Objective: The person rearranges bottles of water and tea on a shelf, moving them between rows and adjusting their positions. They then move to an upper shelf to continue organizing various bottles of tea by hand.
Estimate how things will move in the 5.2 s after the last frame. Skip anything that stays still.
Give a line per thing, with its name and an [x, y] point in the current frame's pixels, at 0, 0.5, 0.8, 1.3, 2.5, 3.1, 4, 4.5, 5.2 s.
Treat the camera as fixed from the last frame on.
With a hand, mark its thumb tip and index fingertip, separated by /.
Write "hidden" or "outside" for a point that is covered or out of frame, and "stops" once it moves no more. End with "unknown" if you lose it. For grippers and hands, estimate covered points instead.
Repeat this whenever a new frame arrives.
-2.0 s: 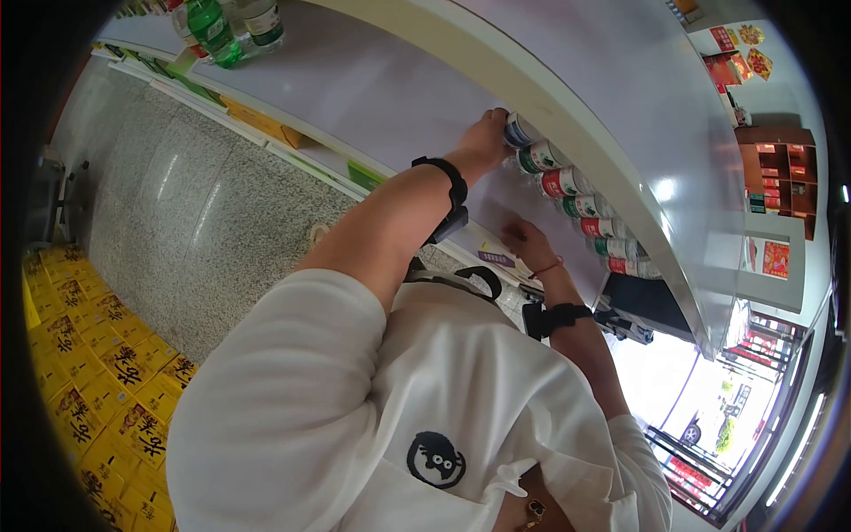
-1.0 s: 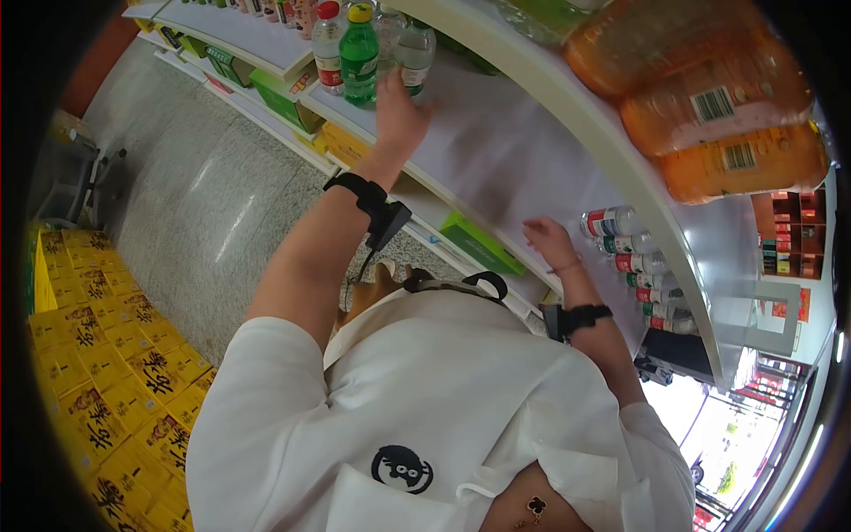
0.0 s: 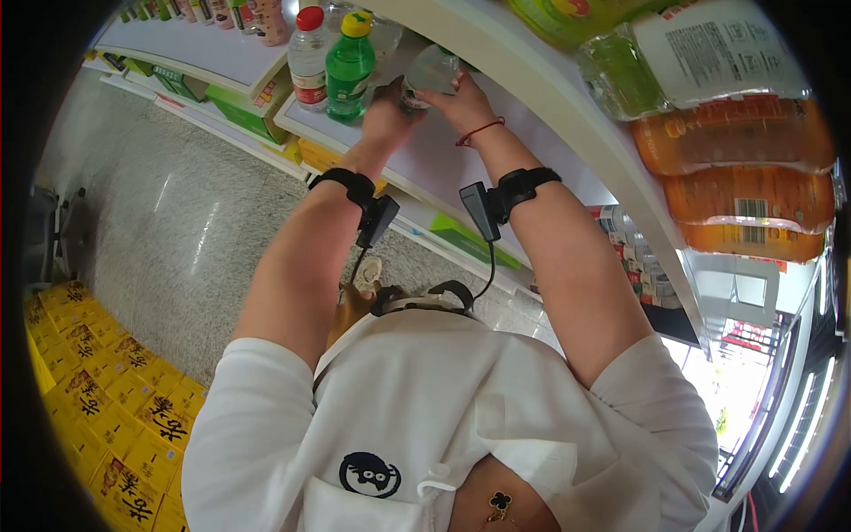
water bottle with green and white label: [428, 77] [525, 157] [547, 189] hidden [591, 204] [600, 208] stops
green soda bottle with yellow cap: [348, 68] [348, 68] [348, 68] [348, 68] [348, 68] [348, 68] [408, 94] [522, 149] [582, 177]
left hand: [422, 112]/[407, 79] [512, 176]/[508, 139] [544, 200]/[545, 173] [577, 204]/[575, 195] [584, 218]/[575, 186] [414, 152]/[399, 127] [392, 140]/[377, 104] [502, 176]/[496, 138] [564, 199]/[561, 170]
right hand: [416, 98]/[437, 72] [522, 186]/[537, 162] [568, 249]/[578, 238] [571, 253]/[573, 236] [571, 254]/[572, 234] [470, 202]/[468, 180] [395, 127]/[416, 108] [516, 198]/[524, 182] [561, 231]/[560, 218]

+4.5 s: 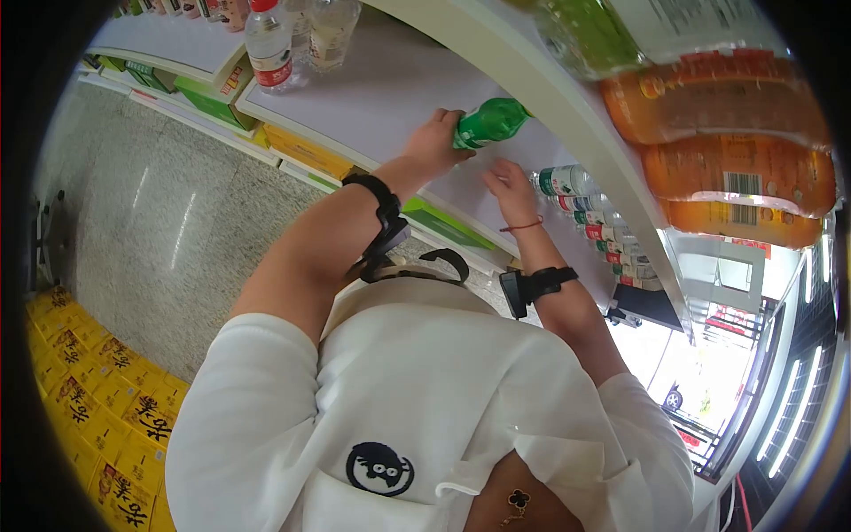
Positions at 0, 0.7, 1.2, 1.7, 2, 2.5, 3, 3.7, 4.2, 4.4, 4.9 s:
green soda bottle with yellow cap: [489, 124] [558, 156] [559, 153] [558, 165] stops
water bottle with red cap and red label: [270, 45] [270, 45] [270, 45] [270, 45] [270, 45] [270, 45] [283, 32] [444, 84] [494, 93] [495, 90] [492, 97]
clear soda water bottle with white label: [331, 32] [331, 32] [331, 32] [331, 32] [331, 32] [338, 24] [375, 49] [502, 129] [524, 131] stops
left hand: [469, 153]/[463, 113] [537, 177]/[534, 147] [538, 171]/[535, 143] [525, 176]/[520, 140] [415, 135]/[396, 107] [270, 92]/[235, 67] [285, 69]/[261, 52] [438, 116]/[417, 81] [482, 123]/[467, 91] [477, 124]/[464, 92] [467, 132]/[460, 100]
right hand: [485, 176]/[494, 160] [535, 210]/[535, 197] [533, 209]/[532, 196] [525, 210]/[521, 198] [463, 185]/[459, 168] [315, 64]/[346, 31] [351, 73]/[372, 52] [485, 134]/[497, 120] [499, 134]/[516, 120] [502, 135]/[518, 121] [484, 141]/[492, 144]

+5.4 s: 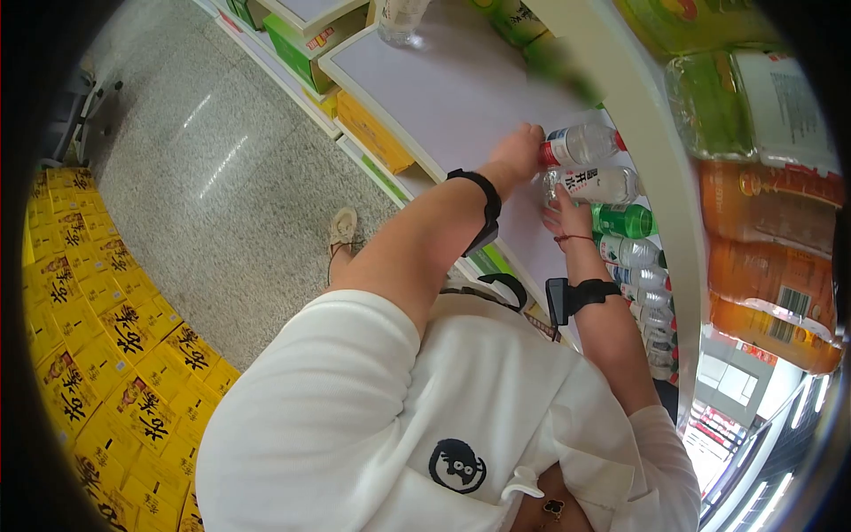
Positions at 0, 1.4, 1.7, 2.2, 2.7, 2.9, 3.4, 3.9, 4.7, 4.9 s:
water bottle with red cap and red label: [580, 145] [558, 157] stops
clear soda water bottle with white label: [402, 19] [451, 9] [528, 77] [544, 106] [539, 120] [538, 122] [550, 136] stops
orange tea bottle with white cap: [775, 330] [775, 330] [775, 330] [775, 330] [775, 330] [775, 330] [775, 330] [775, 330] [794, 322] [786, 269]
left hand: [543, 169]/[538, 141] [436, 38]/[418, 11] [507, 106]/[496, 71] [536, 130]/[527, 101] [538, 134]/[528, 101] [533, 141]/[522, 99] [374, 133]/[349, 91] [349, 179]/[323, 139] [418, 444]/[403, 405] [394, 471]/[368, 442]
right hand: [556, 185]/[560, 192] [541, 204]/[559, 214] [537, 208]/[556, 213] [527, 230]/[543, 214] [520, 242]/[535, 222] [522, 249]/[537, 227] [532, 263]/[537, 247] [565, 295]/[569, 273] [761, 371]/[787, 334] [755, 311]/[769, 281]

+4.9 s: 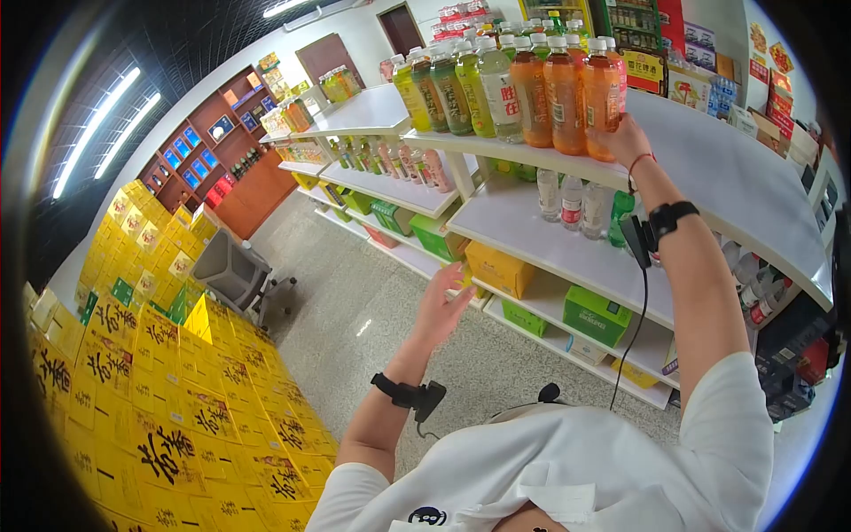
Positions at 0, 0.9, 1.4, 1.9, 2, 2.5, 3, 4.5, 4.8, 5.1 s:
orange tea bottle with white cap: [601, 105] [800, 194] [830, 215] [829, 217] [828, 218] [829, 217] [831, 218] hidden hidden hidden
pink peach drink bottle: [617, 82] [617, 82] [617, 82] [617, 82] [617, 82] [617, 82] [613, 88] [792, 176] [812, 192] [817, 198]
left hand: [473, 290]/[458, 265] [637, 194]/[611, 163] [586, 118]/[538, 91] [580, 120]/[542, 117] [583, 120]/[545, 116] [588, 117]/[548, 110] [640, 112]/[605, 104] [800, 208]/[784, 191] [817, 227]/[801, 208] [820, 232]/[807, 214]
right hand: [590, 132]/[616, 118] [793, 219]/[795, 203] [820, 236]/[825, 224] [820, 237]/[822, 222] [818, 238]/[822, 222] [818, 243]/[820, 226] [820, 250]/[823, 226] [829, 251]/[830, 239] stops

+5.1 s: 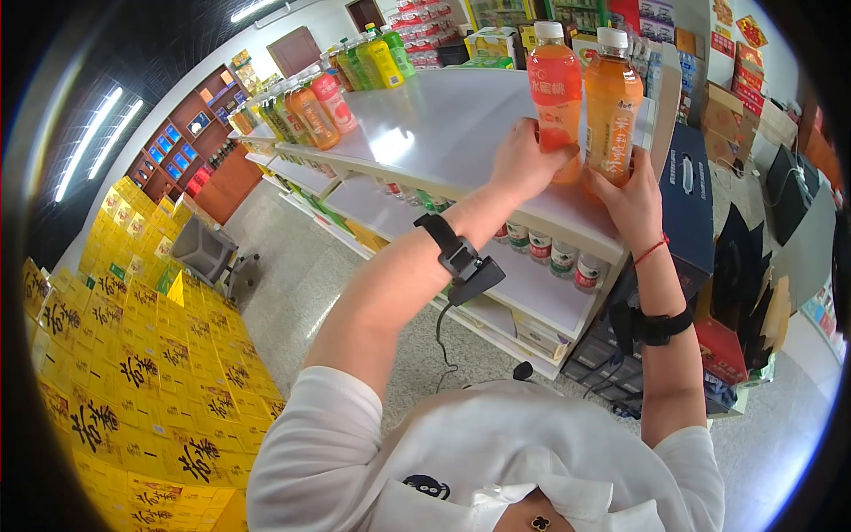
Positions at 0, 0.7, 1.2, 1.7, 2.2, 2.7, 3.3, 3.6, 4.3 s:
pink peach drink bottle: [556, 104] [564, 103] [572, 96] [569, 96] [578, 105] [563, 104] stops
orange tea bottle with white cap: [314, 117] [314, 117] [314, 117] [314, 117] [314, 117] [314, 117] [314, 115] [336, 113] [494, 91]
left hand: [573, 149]/[543, 132] [562, 168]/[542, 140] [564, 165]/[549, 141] [561, 168]/[553, 142] [565, 168]/[552, 141] [398, 111]/[376, 86] [329, 120]/[312, 128] [348, 121]/[335, 123] [510, 113]/[490, 105]
right hand: [591, 172]/[624, 154] [596, 173]/[624, 156] [603, 170]/[627, 147] [618, 174]/[635, 153] [626, 169]/[647, 148] [637, 177]/[658, 155] [647, 187]/[664, 169] [627, 178]/[639, 164] [597, 169]/[626, 148]

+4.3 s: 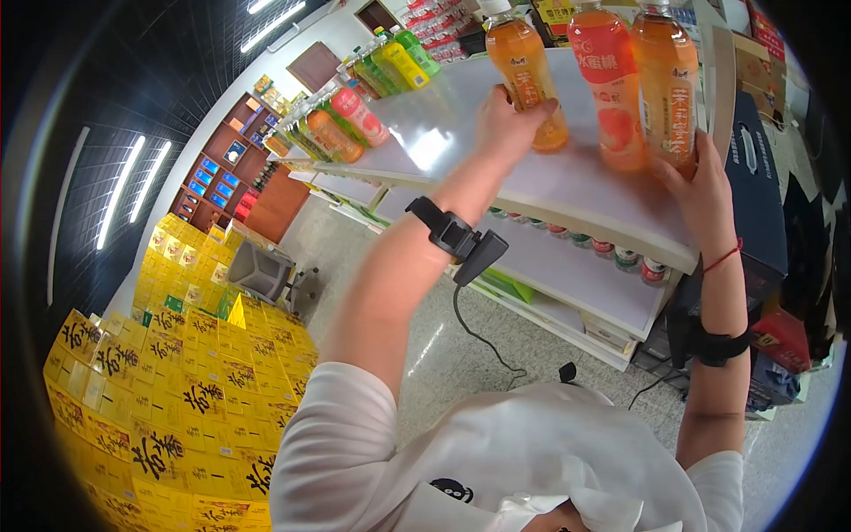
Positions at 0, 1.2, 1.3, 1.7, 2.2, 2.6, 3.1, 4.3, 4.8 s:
orange tea bottle with white cap: [527, 78] [554, 80] stops
pink peach drink bottle: [359, 116] [359, 116] [359, 116] [356, 113] [360, 114] [415, 100] [500, 85] [514, 69] [515, 95]
left hand: [551, 103]/[526, 96] [576, 120]/[541, 98] [553, 123]/[520, 96] [372, 123]/[348, 125] [373, 118]/[360, 127] [432, 113]/[421, 116] [523, 107]/[493, 108] [530, 114]/[502, 98] [347, 150]/[340, 142]
right hand: [660, 159]/[687, 130] [664, 162]/[684, 134] [665, 161]/[683, 131] [683, 169]/[696, 139] [701, 178]/[719, 150] [676, 169]/[686, 139] [662, 164]/[684, 131] [537, 174]/[577, 123] [339, 160]/[342, 140]

